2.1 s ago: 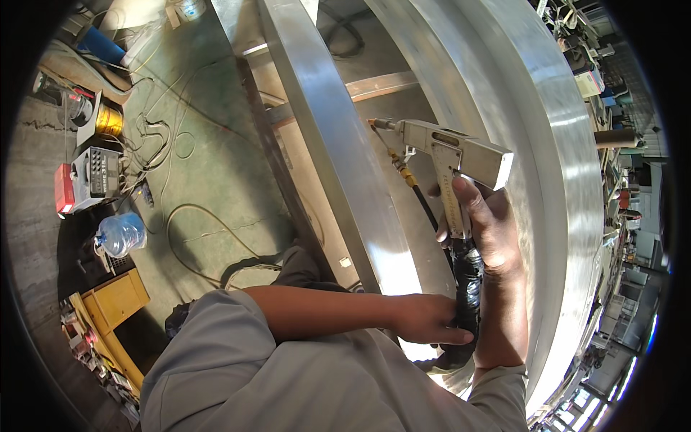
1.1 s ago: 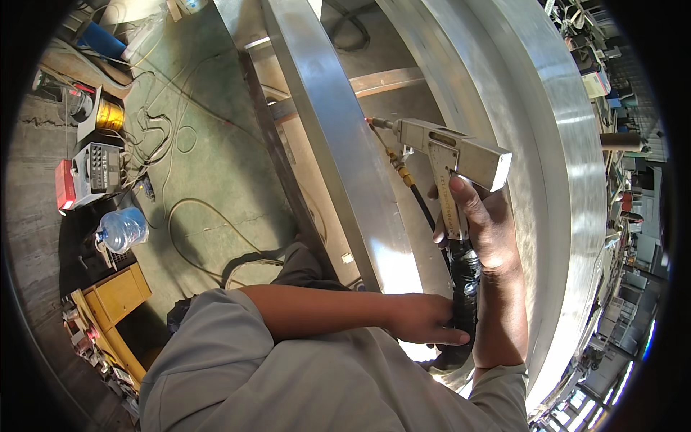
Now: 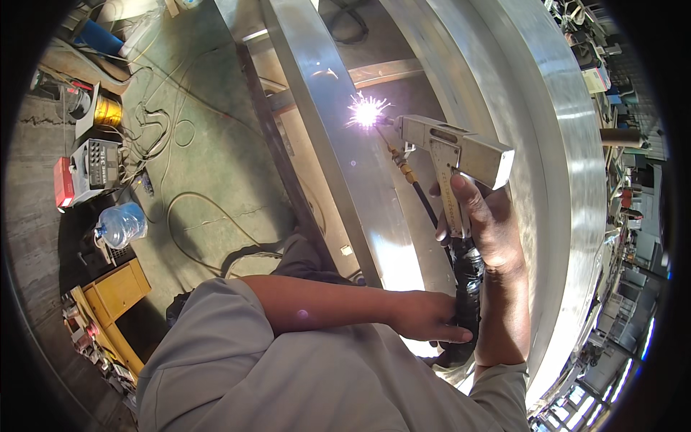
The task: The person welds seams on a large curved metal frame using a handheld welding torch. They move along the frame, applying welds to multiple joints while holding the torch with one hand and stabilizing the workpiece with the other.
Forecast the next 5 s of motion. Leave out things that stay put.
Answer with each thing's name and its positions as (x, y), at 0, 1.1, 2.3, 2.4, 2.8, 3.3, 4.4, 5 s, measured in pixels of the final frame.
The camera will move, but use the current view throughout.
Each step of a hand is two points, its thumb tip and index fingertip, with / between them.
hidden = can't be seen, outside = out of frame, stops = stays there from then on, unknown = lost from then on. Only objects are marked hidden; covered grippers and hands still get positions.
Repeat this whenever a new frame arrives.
silver handheld welding torch with black cable: (447, 152) (450, 172) (453, 193) (453, 194) (454, 201) (456, 210) (459, 228) (472, 257)
left hand: (470, 337)/(456, 334) (468, 349)/(460, 346) (467, 360)/(457, 358) (467, 361)/(459, 358) (466, 364)/(461, 361) (465, 369)/(460, 365) (461, 378)/(458, 375) (449, 399)/(446, 394)
right hand: (456, 171)/(441, 185) (455, 202)/(451, 186) (457, 226)/(469, 200) (457, 227)/(469, 201) (459, 235)/(474, 206) (459, 246)/(475, 210) (461, 266)/(480, 231) (471, 300)/(473, 271)

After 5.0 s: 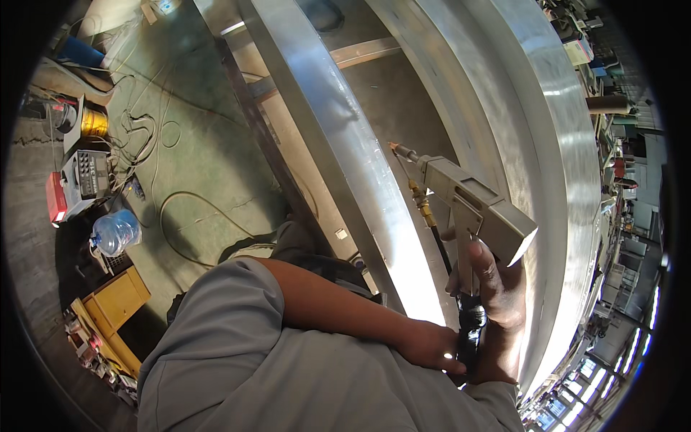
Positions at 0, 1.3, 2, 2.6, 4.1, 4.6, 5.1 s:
silver handheld welding torch with black cable: (466, 210) (455, 196) (460, 198) (454, 197) (477, 253) (440, 327) (350, 416)
left hand: (463, 370)/(458, 366) (459, 357)/(453, 357) (458, 359)/(448, 360) (458, 357)/(453, 356) (394, 320)/(393, 305) (263, 223)/(260, 210) (248, 177)/(246, 169)
right hand: (472, 246)/(469, 221) (460, 221)/(458, 205) (463, 227)/(463, 207) (458, 224)/(461, 204) (453, 274)/(445, 268) (415, 326)/(428, 321) (334, 397)/(343, 401)

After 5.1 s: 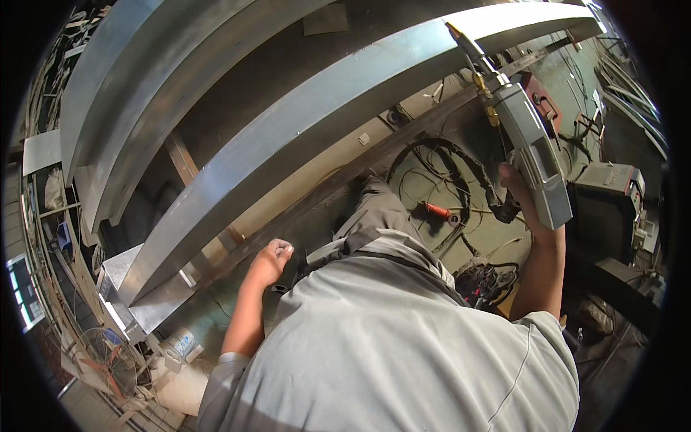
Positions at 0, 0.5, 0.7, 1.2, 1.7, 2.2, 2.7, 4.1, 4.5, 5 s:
silver handheld welding torch with black cable: (529, 149) (587, 309) (599, 339) (608, 351) (629, 215) (599, 81) hidden (204, 67) (202, 76) (202, 77)
left hand: (290, 249)/(287, 250) (307, 264)/(301, 262) (324, 253)/(318, 248) (372, 229)/(365, 223) (354, 235)/(347, 236) (480, 148)/(463, 129) (557, 70)/(533, 49) (367, 44)/(357, 39) (371, 40)/(358, 36) (372, 40)/(358, 36)
right hand: (498, 170)/(510, 155) (560, 315)/(573, 292) (575, 345)/(597, 300) (596, 355)/(613, 301) (617, 225)/(616, 183) (604, 102)/(580, 58) unknown

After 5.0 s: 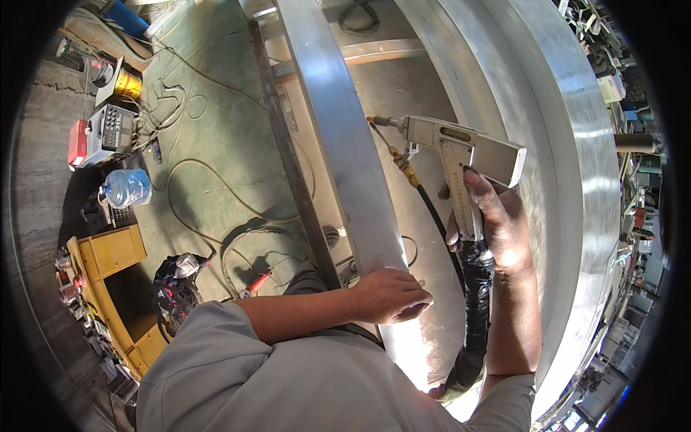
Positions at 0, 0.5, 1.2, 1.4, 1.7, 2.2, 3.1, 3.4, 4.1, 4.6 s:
silver handheld welding torch with black cable: (457, 152) (455, 155) (457, 163) (458, 164) (458, 168) (458, 176) (461, 190) (462, 192) (463, 209) (463, 220)
left hand: (420, 307)/(428, 300) (420, 306)/(428, 298) (418, 301)/(423, 293) (418, 300)/(423, 292) (418, 298)/(422, 290) (423, 296)/(419, 290) (420, 291)/(423, 285) (421, 288)/(424, 282) stops
right hand: (471, 171)/(448, 187) (465, 174)/(448, 197) (470, 182)/(450, 203) (470, 186)/(451, 204) (469, 189)/(455, 195) (468, 198)/(456, 195) (472, 211)/(458, 209) (470, 216)/(463, 206) (475, 234)/(460, 226) (474, 248)/(462, 231)

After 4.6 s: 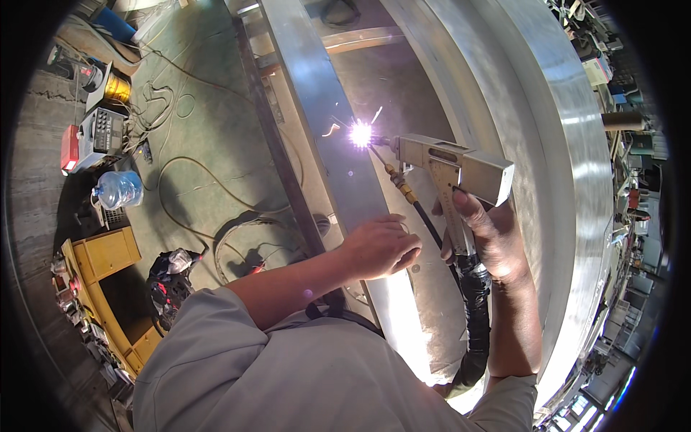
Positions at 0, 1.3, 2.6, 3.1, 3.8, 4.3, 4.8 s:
silver handheld welding torch with black cable: (446, 171) (452, 195) (457, 221) (456, 232) (459, 245) (464, 243) (457, 238)
left hand: (414, 254)/(413, 248) (414, 248)/(410, 241) (411, 321)/(416, 315) (411, 317)/(416, 312) stops
right hand: (458, 192)/(447, 186) (462, 221)/(451, 210) (464, 249)/(459, 230) (467, 259)/(460, 241) (465, 276)/(461, 251) (470, 275)/(466, 246) (464, 267)/(463, 239)

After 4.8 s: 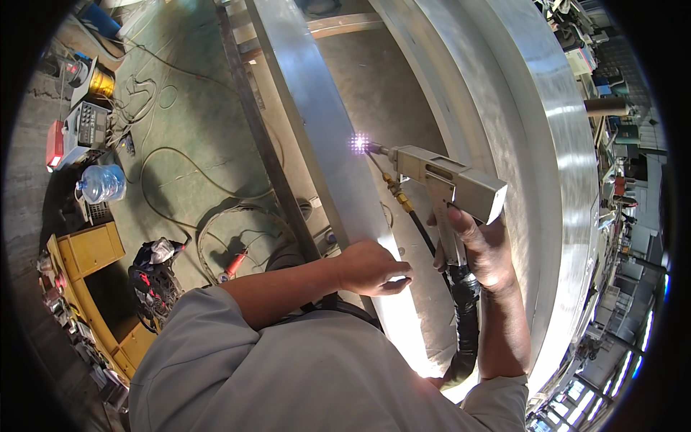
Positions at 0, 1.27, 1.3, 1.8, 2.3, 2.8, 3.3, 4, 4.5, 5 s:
silver handheld welding torch with black cable: (441, 186) (442, 184) (442, 184) (442, 192) (443, 200) (443, 208) (445, 218) (445, 226) (448, 234) (450, 241)
left hand: (402, 285)/(405, 277) (403, 284)/(403, 276) (402, 284)/(402, 276) (399, 282)/(404, 275) (399, 280)/(402, 274) (400, 281)/(401, 273) (395, 279)/(399, 271) (396, 273)/(398, 266) (398, 271)/(399, 263) (400, 269)/(397, 263)
right hand: (451, 210)/(448, 191) (451, 211)/(449, 189) (451, 211)/(450, 188) (458, 218)/(450, 195) (453, 227)/(449, 207) (452, 238)/(454, 209) (450, 248)/(458, 216) (452, 259)/(469, 214) (454, 264)/(457, 232) (456, 270)/(458, 240)

